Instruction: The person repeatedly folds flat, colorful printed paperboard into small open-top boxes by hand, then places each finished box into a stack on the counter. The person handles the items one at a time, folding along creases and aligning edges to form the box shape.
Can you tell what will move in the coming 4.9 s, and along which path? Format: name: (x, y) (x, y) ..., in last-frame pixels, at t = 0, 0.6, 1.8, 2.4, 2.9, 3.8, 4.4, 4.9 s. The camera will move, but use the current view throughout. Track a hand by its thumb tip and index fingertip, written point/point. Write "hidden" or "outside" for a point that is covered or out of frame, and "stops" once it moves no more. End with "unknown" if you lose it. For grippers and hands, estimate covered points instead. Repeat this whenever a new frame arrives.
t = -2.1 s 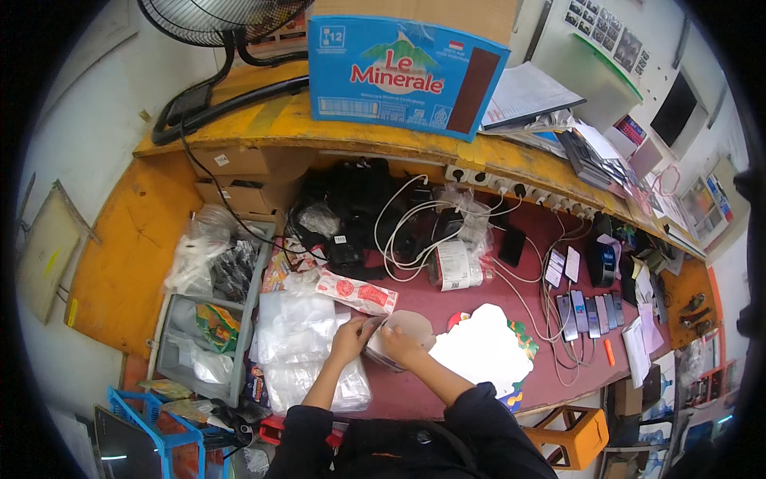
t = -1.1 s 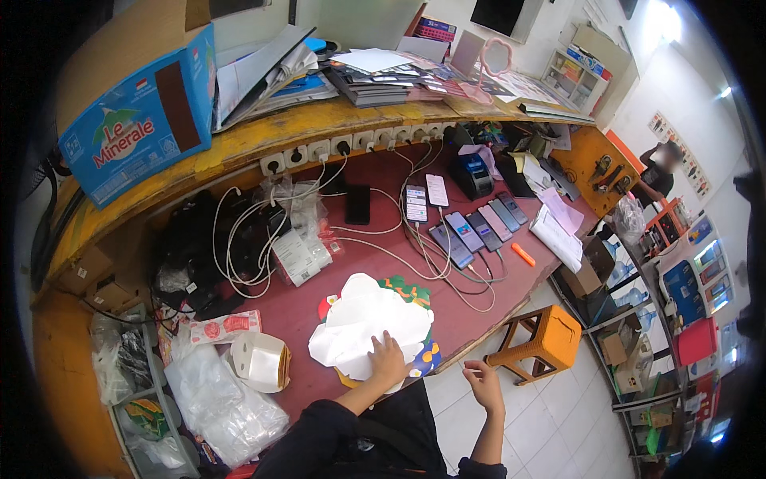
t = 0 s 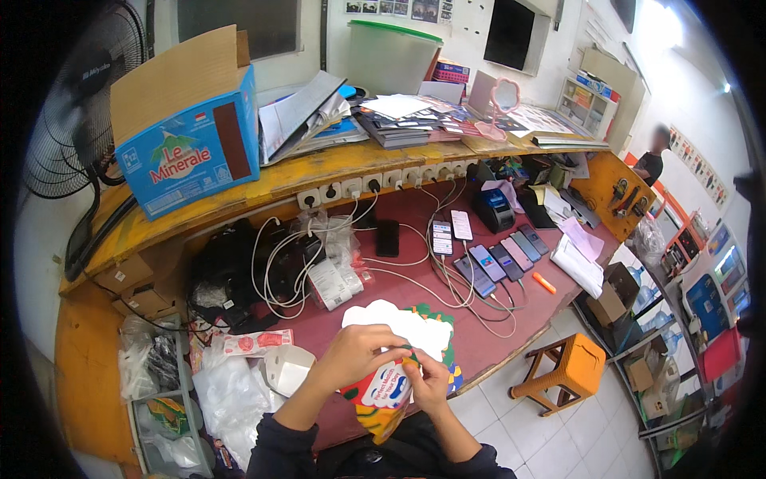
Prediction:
colorful printed paperboard box: (383, 387) (392, 350) (381, 378) (393, 421) (387, 384) (386, 385) (386, 400) (381, 373)
left hand: (404, 351)/(397, 341) (366, 359)/(381, 351) (354, 419)/(385, 387) (366, 420)/(390, 402) (366, 392)/(385, 381) (387, 410)/(397, 406) (371, 424)/(380, 413) (359, 370)/(377, 364)
right hand: (405, 365)/(403, 348) (419, 371)/(427, 377) (404, 395)/(424, 334) (423, 403)/(407, 406) (400, 431)/(383, 419) (408, 404)/(418, 401) (401, 381)/(396, 363) (393, 404)/(411, 396)

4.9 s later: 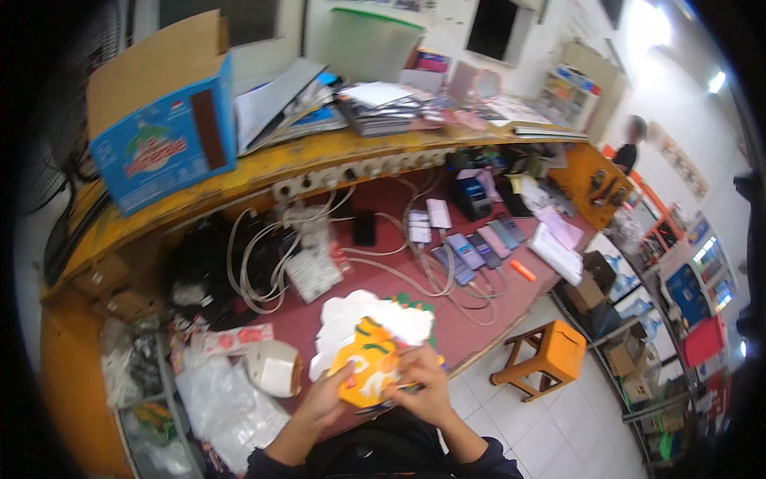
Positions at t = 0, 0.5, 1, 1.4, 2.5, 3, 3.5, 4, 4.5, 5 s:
colorful printed paperboard box: (366, 365) (353, 369) (364, 385) (366, 399) (360, 350) (290, 353) (291, 365) (271, 366) stops
colorful printed paperboard box: (365, 321) (365, 321) (365, 321) (365, 321) (365, 321) (365, 321) (365, 321) (348, 341) (380, 333) (362, 356)
left hand: (344, 363)/(362, 356) (342, 375)/(362, 361) (358, 400)/(373, 387) (352, 393)/(366, 381) (371, 400)/(333, 365) (283, 371)/(262, 347) (261, 361)/(258, 347) (365, 363)/(356, 344) (390, 357)/(397, 350) (333, 343)/(335, 325)
right hand: (382, 397)/(399, 387) (398, 379)/(392, 377) (388, 369)/(379, 350) (390, 380)/(380, 367) (390, 341)/(389, 335) (286, 362)/(270, 348) (293, 380)/(283, 367) (352, 337)/(349, 319) (421, 349)/(430, 321) (385, 347)/(386, 336)

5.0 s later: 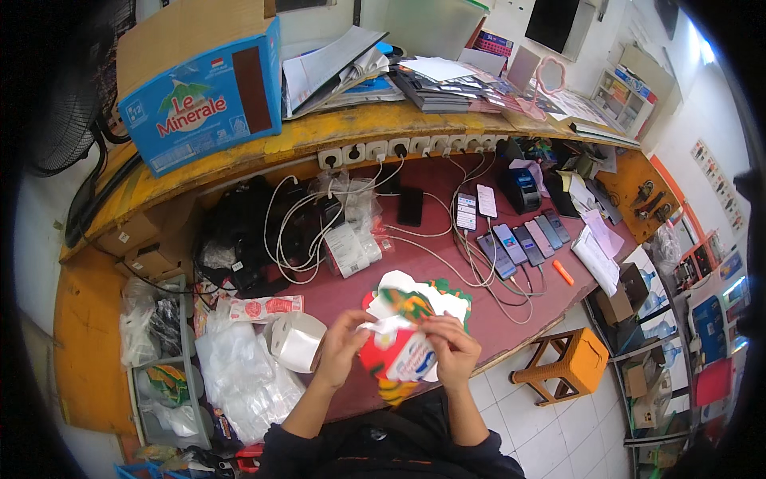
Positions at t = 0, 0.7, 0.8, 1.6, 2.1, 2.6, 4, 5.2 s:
colorful printed paperboard box: (397, 347) (381, 321) (385, 323) (391, 386) (389, 379) (403, 373) (389, 358) (395, 396)
left hand: (368, 328)/(372, 308) (378, 349)/(397, 333) (369, 359)/(394, 332) (374, 389)/(393, 368) (391, 383)/(400, 354) (393, 407)/(411, 379) (380, 397)/(397, 363) (380, 392)/(401, 372)
right hand: (422, 338)/(425, 328) (419, 355)/(424, 348) (416, 361)/(435, 326) (433, 376)/(418, 375) (428, 369)/(419, 345) (419, 369)/(421, 330) (402, 382)/(415, 340) (433, 383)/(418, 379)

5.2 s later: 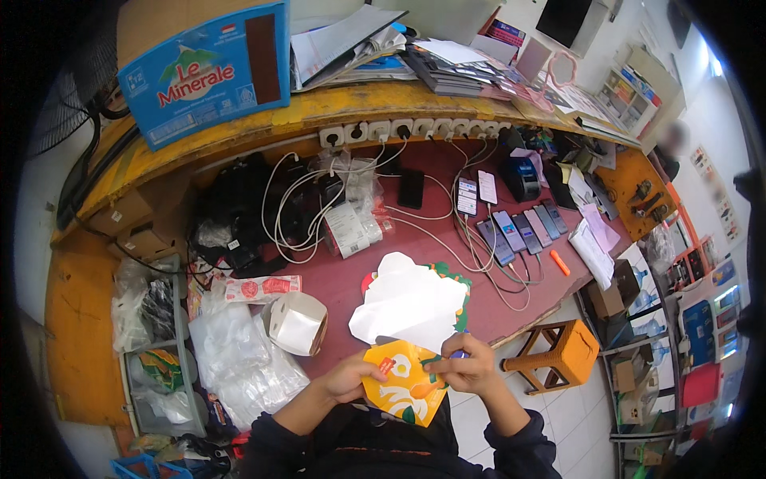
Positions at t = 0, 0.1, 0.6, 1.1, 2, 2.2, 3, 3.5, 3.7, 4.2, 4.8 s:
colorful printed paperboard box: (402, 381) (393, 371) (396, 318) (345, 326) (299, 319) stops
colorful printed paperboard box: (407, 303) (407, 303) (407, 303) (407, 303) (407, 303) (404, 309) (409, 305) (414, 343) (407, 316) (411, 313) (407, 349)
left hand: (384, 376)/(405, 356) (379, 366)/(396, 345) (407, 369)/(418, 349) (326, 353)/(323, 336) (274, 308)/(259, 291) (396, 337)/(386, 313) (430, 336)/(426, 332) (416, 318)/(423, 304) (389, 295)/(412, 298) (400, 334)/(412, 317) (383, 376)/(407, 350)
right hand: (439, 367)/(426, 363) (432, 371)/(417, 357) (425, 316)/(423, 305) (335, 334)/(324, 319) (304, 333)/(302, 325) (388, 290)/(388, 277) (469, 332)/(476, 317) (440, 325)/(441, 312) (435, 342)/(438, 334) (438, 338)/(447, 344) (437, 336)/(439, 303)

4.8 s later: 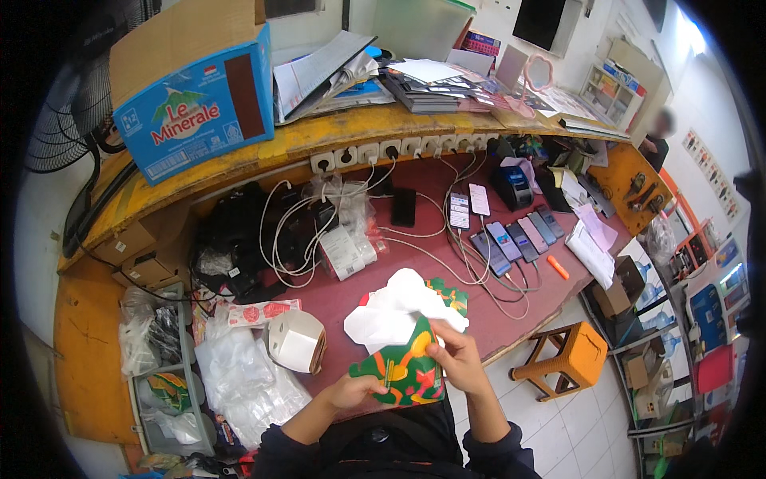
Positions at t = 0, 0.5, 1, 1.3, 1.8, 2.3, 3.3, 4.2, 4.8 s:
colorful printed paperboard box: (402, 364) (392, 387) (402, 349) (411, 358) (416, 363) (406, 377) (381, 354) (389, 382) (366, 337)
left hand: (379, 390)/(402, 365) (370, 383)/(391, 366) (411, 391)/(423, 354) (406, 385)/(414, 368) (392, 387)/(401, 367) (387, 382)/(405, 357) (374, 380)/(394, 355) (376, 381)/(390, 358) (374, 383)/(364, 362)
right hand: (426, 349)/(427, 317) (436, 373)/(420, 371) (433, 346)/(427, 328) (424, 368)/(427, 343) (447, 346)/(439, 336) (436, 364)/(425, 355) (410, 375)/(418, 334) (429, 382)/(413, 370) (406, 325)/(404, 320)

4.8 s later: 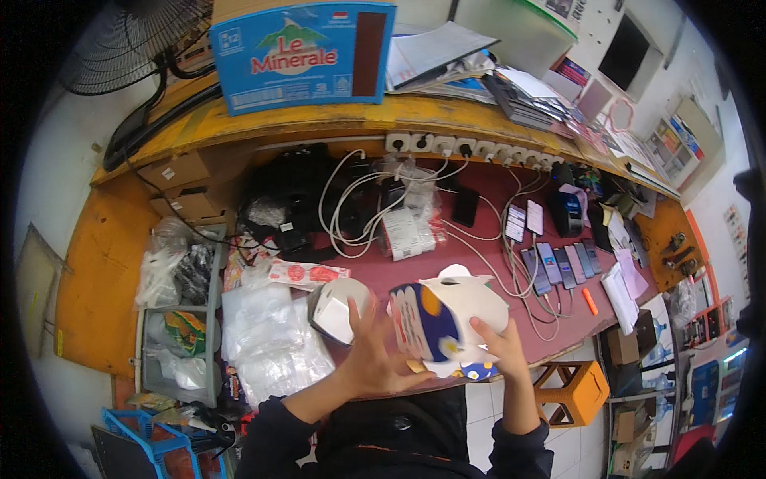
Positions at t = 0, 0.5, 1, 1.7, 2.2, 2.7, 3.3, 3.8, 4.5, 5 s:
colorful printed paperboard box: (445, 321) (367, 297) (352, 315) stops
colorful printed paperboard box: (455, 273) (455, 273) (455, 273) (448, 313) (461, 320) (478, 345) (480, 316) (476, 306) (456, 373) (464, 365)
left hand: (428, 368)/(436, 345) (345, 315)/(326, 284) (323, 300)/(327, 286) (463, 365)/(459, 338) (458, 320)/(456, 319) (463, 306)/(466, 307) (456, 340)/(461, 326) (443, 379)/(464, 357) (426, 383)/(444, 360) (445, 382)/(458, 353)
right hand: (469, 318)/(464, 314) (354, 314)/(344, 290) (341, 326)/(343, 308) (506, 350)/(509, 342) (475, 336)/(494, 313) (494, 339)/(500, 332) (490, 347)/(497, 361) (471, 363)/(500, 329) (490, 368)/(483, 364) (492, 370)/(489, 344)

